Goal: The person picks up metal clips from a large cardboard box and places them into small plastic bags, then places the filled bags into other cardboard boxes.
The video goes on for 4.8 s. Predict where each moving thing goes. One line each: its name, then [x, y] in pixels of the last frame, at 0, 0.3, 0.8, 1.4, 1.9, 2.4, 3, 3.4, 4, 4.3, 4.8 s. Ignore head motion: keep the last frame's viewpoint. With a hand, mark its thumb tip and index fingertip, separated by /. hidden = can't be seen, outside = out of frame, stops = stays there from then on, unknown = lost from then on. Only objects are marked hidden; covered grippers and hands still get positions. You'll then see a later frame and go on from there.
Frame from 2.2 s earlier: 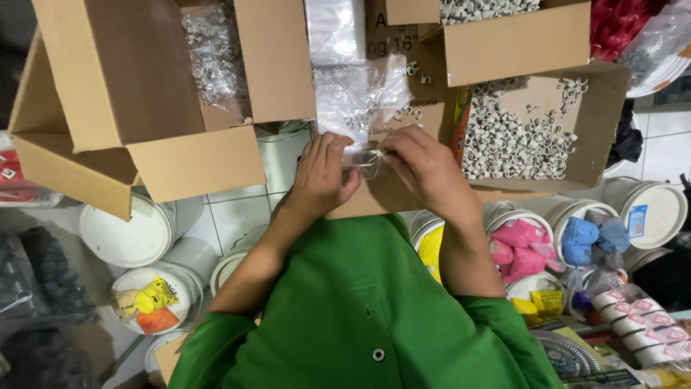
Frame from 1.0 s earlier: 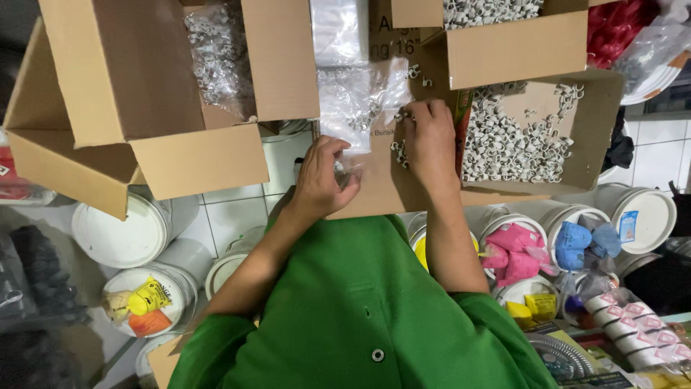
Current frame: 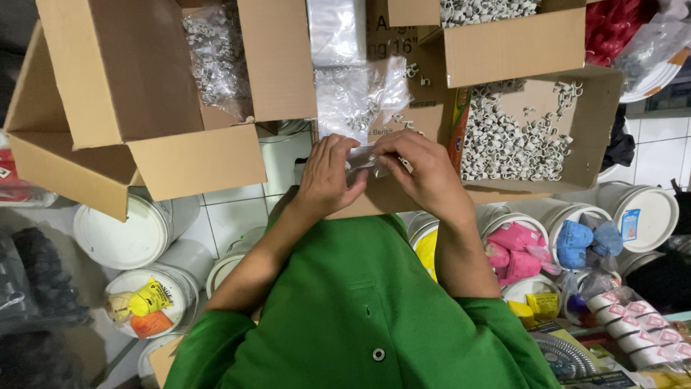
small clear plastic bag of clips: [362, 162] [364, 162] [352, 162] [351, 162] [362, 159] [360, 154] [362, 157] [368, 156] [347, 156] stops
left hand: [364, 170]/[354, 142] [361, 170]/[350, 139] [359, 168]/[345, 140] [360, 170]/[345, 139] [365, 170]/[349, 138] [349, 155]/[349, 146] [349, 155]/[346, 150] [358, 160]/[354, 157] [339, 156]/[336, 151] stops
right hand: [379, 161]/[379, 150] [407, 135]/[403, 126] [402, 125]/[403, 108] [399, 121]/[400, 112] [381, 158]/[379, 145] [373, 151]/[372, 139] [375, 159]/[373, 147] [377, 154]/[378, 144] [433, 123]/[430, 109] [416, 142]/[403, 125] [424, 119]/[417, 110]

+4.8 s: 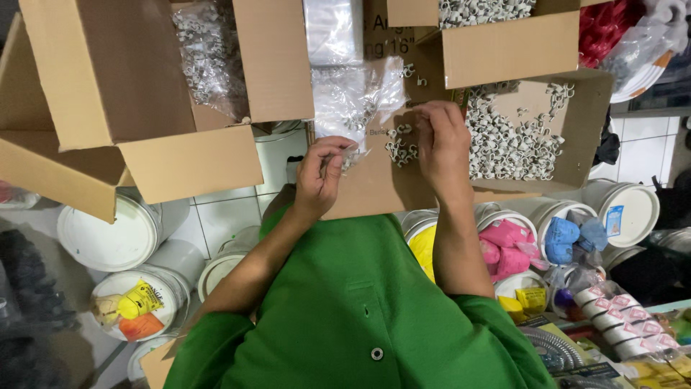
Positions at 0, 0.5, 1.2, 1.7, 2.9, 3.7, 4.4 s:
small clear plastic bag of clips: [351, 158] [352, 160] [366, 153] [372, 151] [365, 156] stops
left hand: [341, 156]/[339, 151] [345, 157]/[343, 152] [356, 163]/[346, 161] [359, 162]/[348, 159] [356, 160]/[346, 156] [348, 162]/[339, 157] [355, 166]/[343, 162]
right hand: [426, 119]/[419, 110] [398, 131]/[397, 115] [405, 127]/[407, 119] [395, 133]/[398, 125] [383, 159]/[376, 145] [405, 154]/[384, 128] [400, 134]/[400, 123]

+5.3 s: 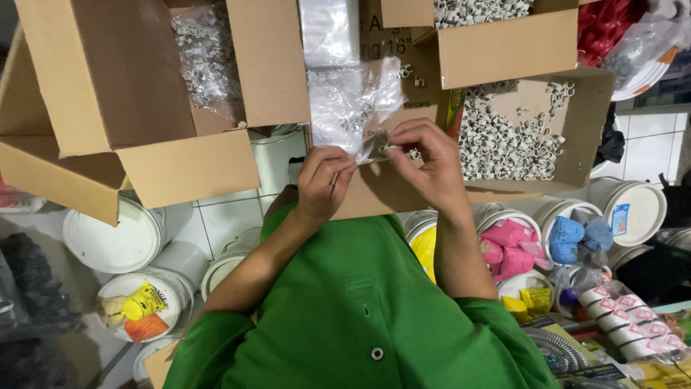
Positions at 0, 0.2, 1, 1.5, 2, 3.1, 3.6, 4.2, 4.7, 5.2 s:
left hand: [354, 163]/[347, 163] [354, 163]/[348, 161] [349, 160]/[343, 156] [353, 162]/[343, 158] [353, 163]/[344, 158] [357, 164]/[347, 159] [361, 157]/[355, 151] [371, 155]/[368, 149] [357, 146]/[359, 144] [359, 154]/[357, 150]
right hand: [389, 151]/[394, 141] [385, 157]/[387, 144] [381, 152]/[378, 142] [396, 145]/[402, 135] [386, 164]/[380, 152] [382, 161]/[377, 151] [386, 156]/[378, 149] [376, 161]/[376, 148] [392, 147]/[397, 136] [385, 153]/[389, 144]

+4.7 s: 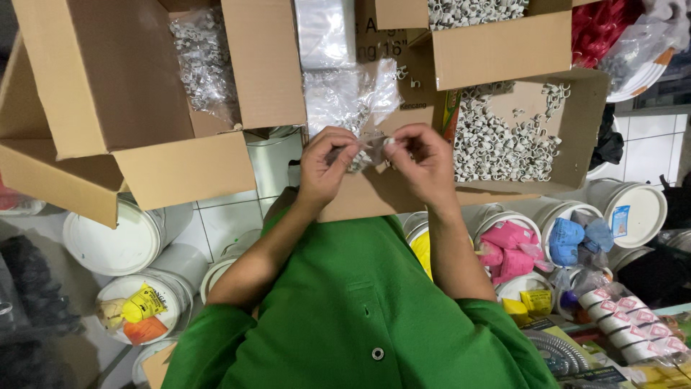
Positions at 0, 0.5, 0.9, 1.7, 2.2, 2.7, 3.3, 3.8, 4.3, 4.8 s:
small clear plastic bag of clips: [369, 155] [368, 154] [366, 156] [372, 157] [377, 164] [380, 156] [374, 160] [370, 159] [349, 172] [310, 169]
left hand: [354, 147]/[356, 145] [356, 155]/[354, 151] [357, 154]/[354, 149] [351, 145]/[355, 142] [355, 148]/[361, 141] [362, 160]/[363, 158] [353, 154]/[353, 152] [352, 146]/[354, 142] [328, 180]/[328, 161] [293, 179]/[296, 161]
right hand: [389, 148]/[394, 137] [381, 153]/[385, 144] [381, 157]/[378, 143] [396, 143]/[400, 127] [408, 139]/[411, 129] [408, 143]/[412, 138] [402, 153]/[430, 118] [397, 153]/[392, 143] [372, 161]/[368, 154] [330, 168]/[325, 144]

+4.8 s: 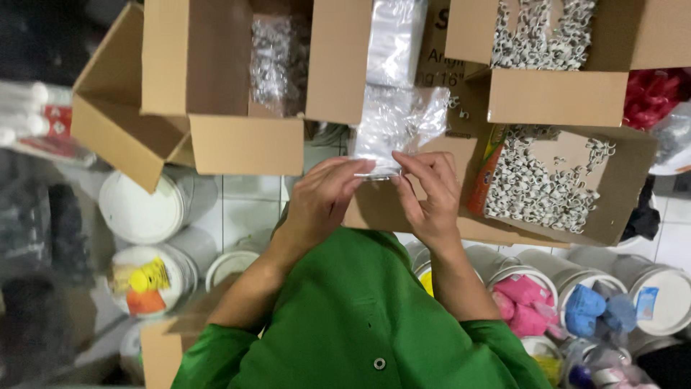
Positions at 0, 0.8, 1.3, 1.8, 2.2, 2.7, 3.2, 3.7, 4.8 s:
small clear plastic bag of clips: [377, 173] [250, 104] [224, 54] [294, 5] outside outside outside [284, 7] hidden
left hand: [359, 179]/[366, 162] [221, 87]/[220, 70] [198, 53]/[198, 21] [238, 4]/outside [242, 37]/outside [231, 25]/outside [228, 14]/outside [227, 14]/outside [240, 76]/[233, 75]
right hand: [394, 175]/[397, 152] [272, 117]/[302, 79] [251, 76]/[267, 38] [308, 24]/[311, 9] [304, 5]/outside outside outside [301, 6]/outside [297, 119]/[294, 94]

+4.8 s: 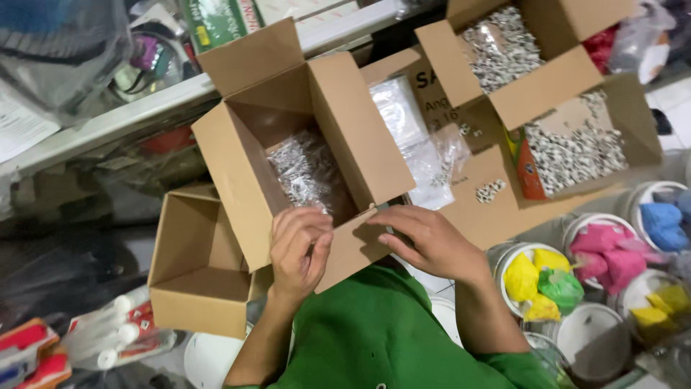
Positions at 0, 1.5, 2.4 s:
left hand: [328, 228]/[325, 231] [479, 240]/[470, 203] [485, 215]/[480, 174]
right hand: [383, 241]/[372, 222] [504, 199]/[513, 171] [509, 164]/[514, 149]

